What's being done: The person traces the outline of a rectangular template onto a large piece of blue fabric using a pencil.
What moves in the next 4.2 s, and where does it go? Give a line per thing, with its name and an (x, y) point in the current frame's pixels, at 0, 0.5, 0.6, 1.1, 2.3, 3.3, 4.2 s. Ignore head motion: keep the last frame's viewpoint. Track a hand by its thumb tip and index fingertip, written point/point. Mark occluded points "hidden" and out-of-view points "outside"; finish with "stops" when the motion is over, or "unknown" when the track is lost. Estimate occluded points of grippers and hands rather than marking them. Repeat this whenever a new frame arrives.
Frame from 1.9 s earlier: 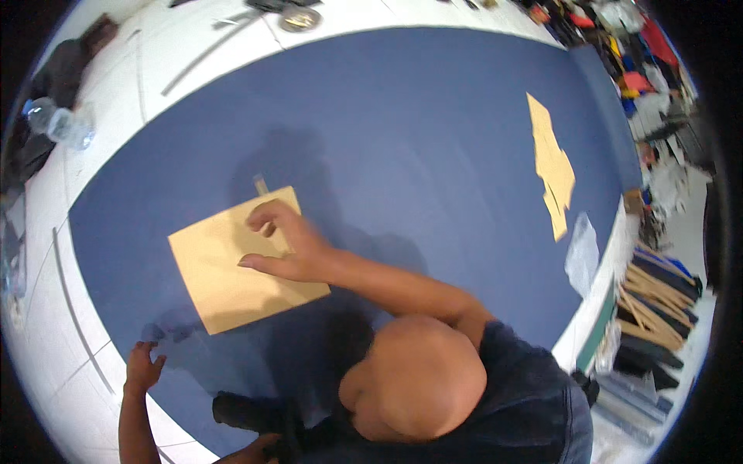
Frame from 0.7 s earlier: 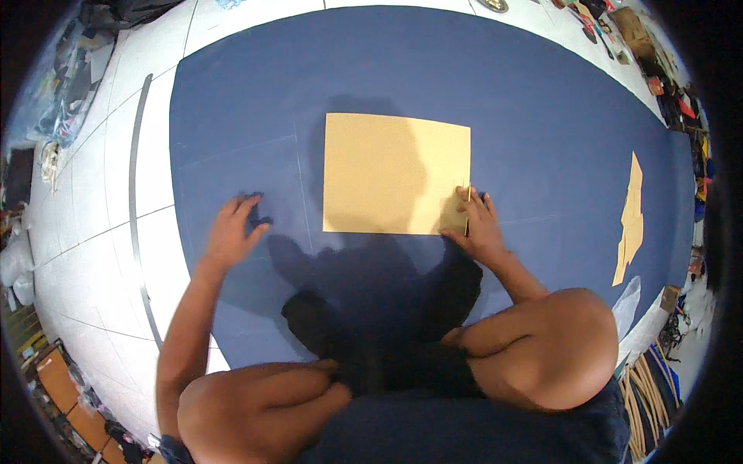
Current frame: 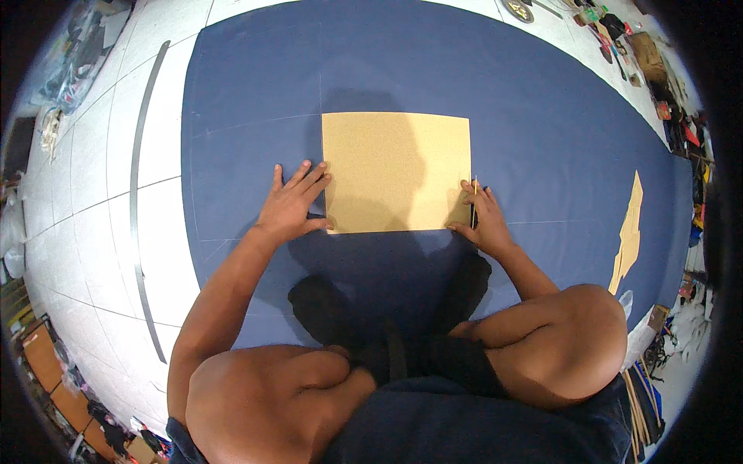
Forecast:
rectangular tan cardboard template: (398, 172) (398, 174) (398, 173) (404, 173) (407, 175) (413, 174) (413, 178)
thin gold pencil: (474, 202) (475, 203) (474, 203) (491, 200) (496, 202) stops
left hand: (327, 226)/(327, 176) (327, 227)/(325, 177) (328, 228)/(327, 178) (327, 231)/(327, 175) (338, 227)/(336, 179) (344, 225)/(343, 177) (337, 226)/(338, 180)
right hand: (453, 227)/(464, 193) (454, 228)/(465, 198) (455, 228)/(466, 199) (468, 217)/(480, 197) (475, 220)/(489, 199) stops

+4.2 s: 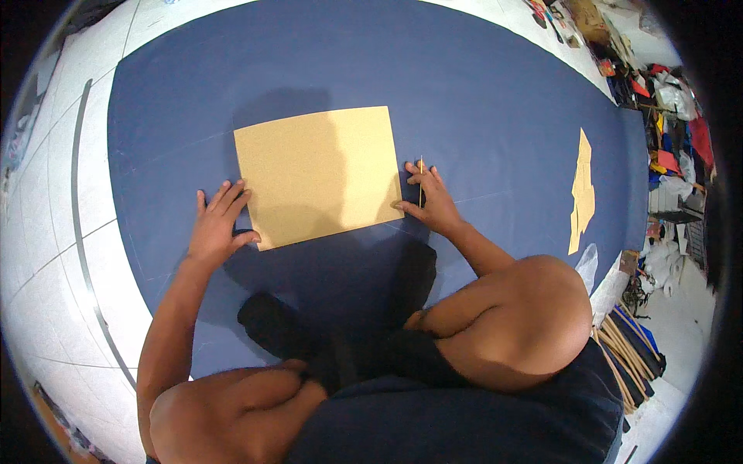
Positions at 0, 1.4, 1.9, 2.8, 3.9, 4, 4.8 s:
thin gold pencil: (420, 182) (425, 185) (431, 152) (255, 137) (399, 117) (396, 117) (407, 186)
left hand: (254, 241)/(245, 193) (270, 239)/(275, 189) (300, 207)/(291, 159) (296, 208)/(284, 150) (333, 191)/(332, 140) (338, 192)/(336, 139) (350, 189)/(377, 144)
right hand: (399, 206)/(410, 182) (403, 209)/(413, 184) (408, 161)/(410, 146) (255, 134)/(249, 132) (400, 112)/(398, 112) (398, 112)/(396, 112) (391, 134)/(392, 124)

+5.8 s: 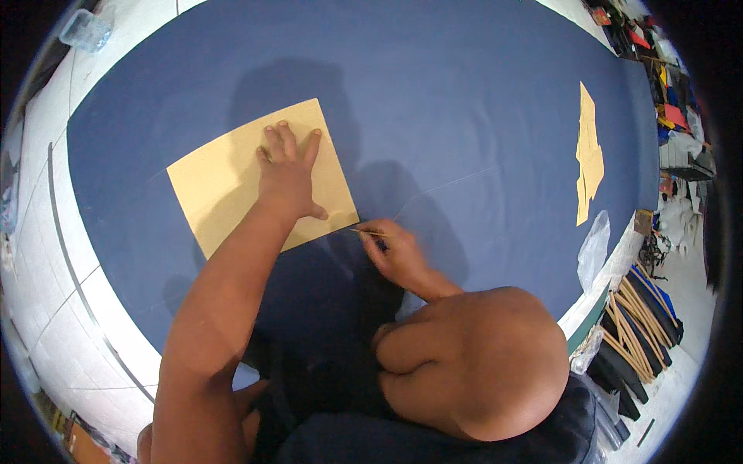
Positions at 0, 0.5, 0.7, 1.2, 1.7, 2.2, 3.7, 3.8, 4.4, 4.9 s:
rectangular tan cardboard template: (265, 186) (266, 184) (268, 182) (264, 183) (256, 151) (233, 77) (244, 78) (245, 77) (239, 77) (238, 77)
thin gold pencil: (370, 233) (355, 236) (358, 235) (375, 220) (373, 175) (334, 68) (363, 67) (364, 67) (234, 57) (196, 82)
left hand: (318, 216)/(314, 130) (319, 215)/(315, 130) (320, 215)/(317, 130) (320, 215)/(313, 134) (260, 198)/(226, 171) (230, 122)/(202, 107) (255, 123)/(225, 111) (256, 122)/(225, 111) (271, 124)/(227, 112) (272, 124)/(230, 114)
right hand: (365, 237)/(362, 228) (347, 240)/(344, 232) (350, 238)/(349, 228) (374, 222)/(374, 214) (361, 182)/(359, 168) (317, 89)/(323, 62) (345, 95)/(348, 64) (346, 94)/(349, 64) (232, 77)/(225, 64) (188, 97)/(184, 81)

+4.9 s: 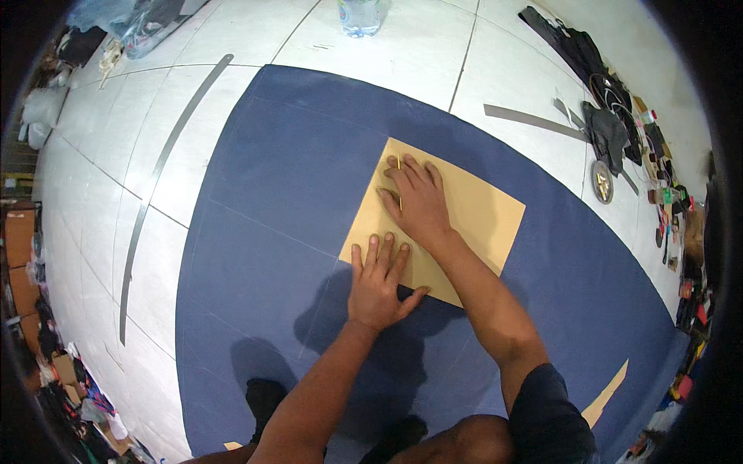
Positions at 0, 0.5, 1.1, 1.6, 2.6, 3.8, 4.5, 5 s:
thin gold pencil: (399, 184) (496, 235) (497, 285) (497, 281) (443, 150) (522, 201) (526, 205) hidden
left hand: (425, 289)/(403, 247) (410, 284)/(395, 240) (404, 281)/(392, 238) (409, 281)/(396, 234) (418, 248)/(411, 168) (416, 249)/(430, 174) (411, 241)/(461, 194) (461, 266)/(492, 216)
right hand: (382, 192)/(390, 170) (466, 246)/(483, 216) (471, 302)/(487, 276) (472, 299)/(488, 273) (444, 151)/(439, 143) (519, 199)/(518, 198) (528, 202)/(526, 202) (518, 211)/(521, 204)

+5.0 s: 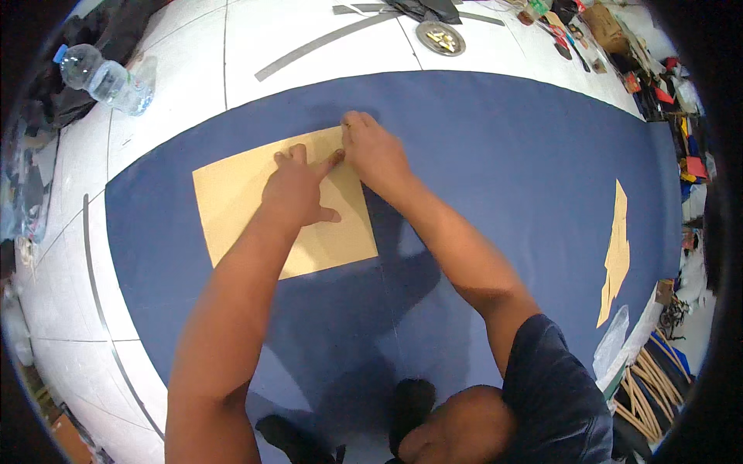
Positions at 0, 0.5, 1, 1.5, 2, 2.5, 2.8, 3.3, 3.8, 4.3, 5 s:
rectangular tan cardboard template: (287, 206) (285, 206) (285, 204) (347, 304) (487, 268) (480, 277) (480, 276) (488, 271) (490, 271) (496, 272) (464, 268)
thin gold pencil: hidden hidden hidden (388, 321) (520, 287) (519, 293) (519, 293) (523, 282) (522, 298) (520, 313) (522, 272)
left hand: (334, 223)/(334, 157) (330, 223)/(340, 152) (322, 217)/(321, 155) (356, 318)/(353, 291) (387, 324)/(375, 299) (385, 333)/(372, 311) (385, 334)/(372, 313) (394, 319)/(379, 296) (395, 316)/(379, 289) (389, 317)/(377, 292) (371, 323)/(365, 290)
right hand: (350, 134)/(351, 126) (375, 254)/(372, 240) (412, 244)/(406, 239) (386, 347)/(387, 329) (506, 293)/(514, 280) (504, 305)/(509, 295) (504, 303)/(508, 295) (509, 290)/(516, 278) (537, 332)/(537, 322) (519, 301)/(523, 290) (509, 279)/(515, 262)

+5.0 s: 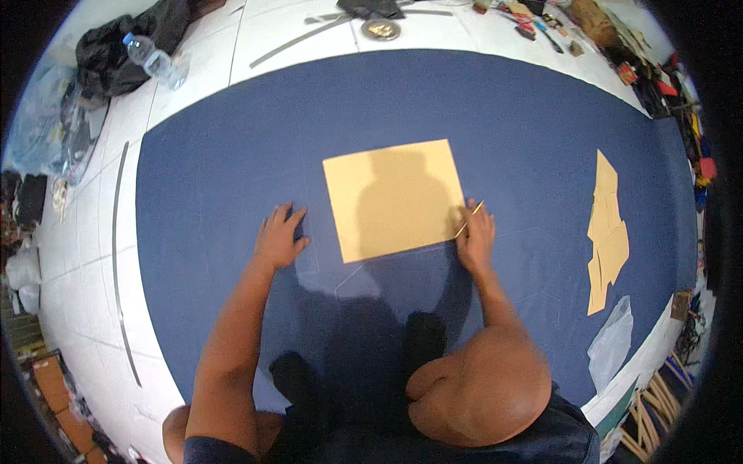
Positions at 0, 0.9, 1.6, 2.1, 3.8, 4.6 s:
left hand: (306, 241)/(303, 209) (334, 245)/(324, 206) (329, 249)/(321, 206) (327, 247)/(320, 205) (325, 250)/(318, 205) (320, 249)/(315, 204)

